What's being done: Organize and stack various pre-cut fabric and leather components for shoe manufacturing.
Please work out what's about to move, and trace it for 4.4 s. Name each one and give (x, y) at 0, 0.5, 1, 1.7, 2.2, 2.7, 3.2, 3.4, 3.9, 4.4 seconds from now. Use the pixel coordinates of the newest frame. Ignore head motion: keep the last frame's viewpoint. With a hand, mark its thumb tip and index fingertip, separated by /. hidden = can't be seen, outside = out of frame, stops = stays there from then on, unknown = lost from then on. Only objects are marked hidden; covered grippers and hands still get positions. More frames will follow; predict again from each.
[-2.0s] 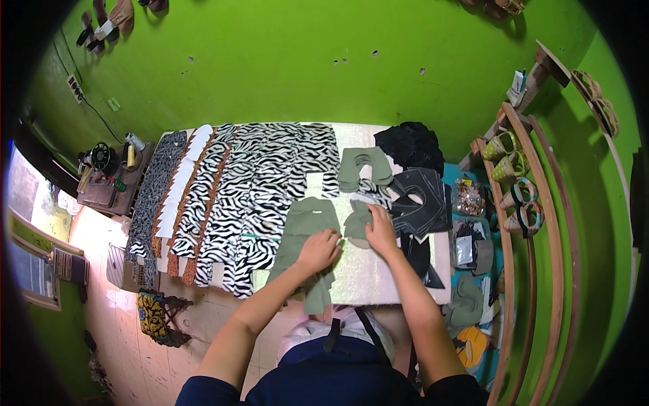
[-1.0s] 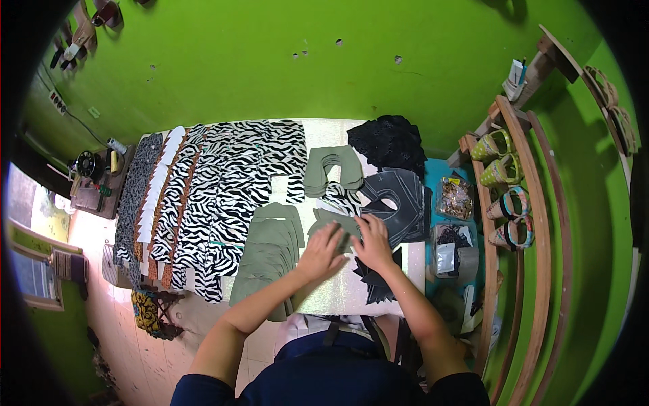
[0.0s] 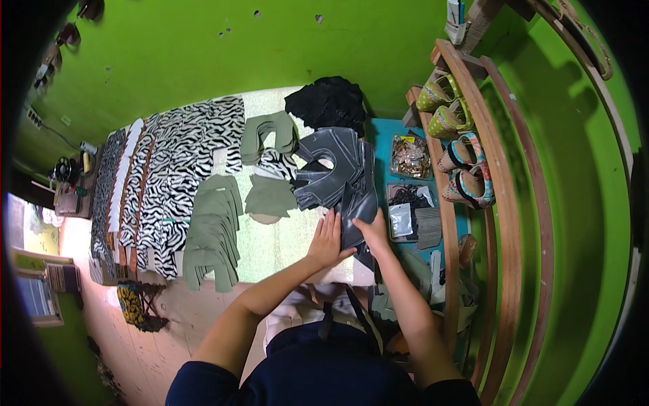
stack of small olive-green fabric pieces: (270, 197) (270, 197) (270, 193) (275, 225) (276, 236) stops
stack of small black leather pieces: (356, 220) (348, 226) (349, 230) (349, 230) (349, 230) (345, 215) (342, 227) (339, 209) (338, 153) (340, 154)
beige half-moon fabric piece: (266, 218) (266, 218) (268, 229) (273, 245) (273, 251) (274, 259) stops
left hand: (356, 251)/(336, 214) (335, 247)/(322, 215) (271, 208)/(247, 183) (267, 236)/(262, 217) (306, 225)/(298, 201) (344, 237)/(330, 219) (345, 252)/(330, 234) (330, 230)/(314, 206) (277, 204)/(273, 196) (283, 239)/(282, 216)
right hand: (353, 220)/(369, 205) (345, 225)/(363, 198) (281, 201)/(280, 175) (277, 231)/(280, 213) (339, 202)/(360, 180) (343, 226)/(367, 210) (340, 244)/(358, 222) (334, 213)/(351, 186) (338, 159)/(359, 139) (300, 198)/(301, 180)

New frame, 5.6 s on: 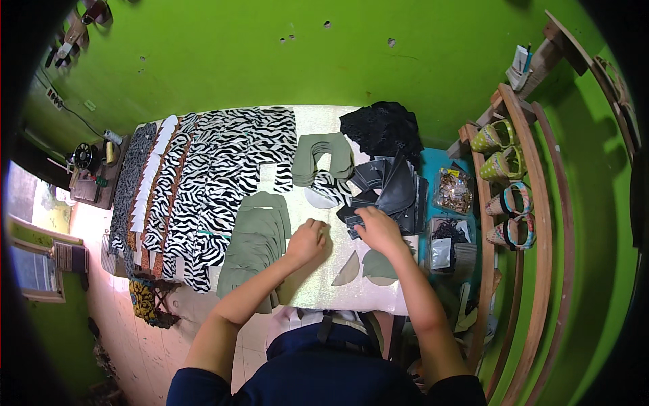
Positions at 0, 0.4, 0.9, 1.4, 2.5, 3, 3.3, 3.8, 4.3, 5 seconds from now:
beige half-moon fabric piece: (347, 270) (341, 279) (365, 266) (389, 252) stops
small stack of white-backed zebra-print pieces: (328, 192) (328, 192) (328, 192) (318, 193) (386, 217) (332, 231) (330, 234) (340, 226) (379, 217) (381, 217)
small zebra-print fabric piece: (326, 179) (326, 179) (326, 179) (326, 179) (326, 179) (328, 183) (329, 186) (343, 219) hidden hidden
left hand: (324, 237)/(324, 225) (318, 256)/(320, 248) (323, 234)/(324, 222) (300, 225)/(303, 200) (316, 221)/(320, 207) (325, 193)/(330, 178) (324, 189)/(326, 184) (338, 221)/(345, 218) (345, 199)/(346, 191) (311, 190)/(307, 170)
right hand: (358, 231)/(359, 214) (348, 272)/(343, 270) (363, 242)/(364, 230) (311, 203)/(324, 181) (383, 225)/(375, 212) (342, 237)/(335, 226) (339, 242)/(331, 231) (342, 232)/(342, 224) (390, 221)/(391, 206) (338, 158)/(350, 142)

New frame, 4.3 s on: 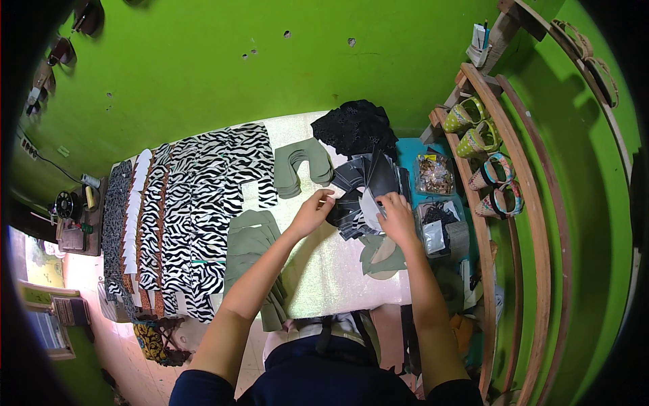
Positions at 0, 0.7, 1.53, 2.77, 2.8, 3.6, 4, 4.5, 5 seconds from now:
stack of U-shaped olive-green fabric pieces: (302, 158) (300, 159) (292, 206) (345, 294) (345, 293) (344, 286) stops
single U-shaped olive-green fabric piece: hidden hidden hidden (348, 276) (348, 273) (305, 228) stops
left hand: (333, 202)/(333, 194) (298, 199)/(290, 180) (286, 216)/(265, 188) (337, 285)/(331, 276) (338, 287)/(333, 279) (359, 257)/(358, 245) (373, 258)/(373, 242) (303, 229)/(299, 230) (297, 228)/(293, 226)
right hand: (381, 215)/(379, 200) (318, 163)/(327, 145) (314, 210)/(307, 198) (350, 271)/(349, 264) (348, 266)/(347, 262) (395, 239)/(405, 228) (381, 245)/(380, 237) (325, 229)/(330, 222) (322, 230)/(329, 230)

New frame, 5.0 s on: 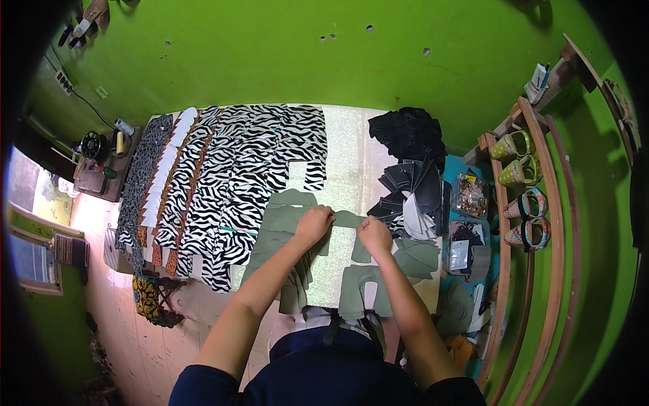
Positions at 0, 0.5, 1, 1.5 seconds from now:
single U-shaped olive-green fabric piece: (347, 219) (346, 224) (343, 147) (335, 115)
left hand: (334, 217)/(331, 215) (333, 225)/(332, 216) (322, 150)/(319, 150) (318, 111)/(314, 104)
right hand: (358, 225)/(364, 227) (361, 230)/(361, 221) (356, 152)/(356, 148) (352, 119)/(358, 112)

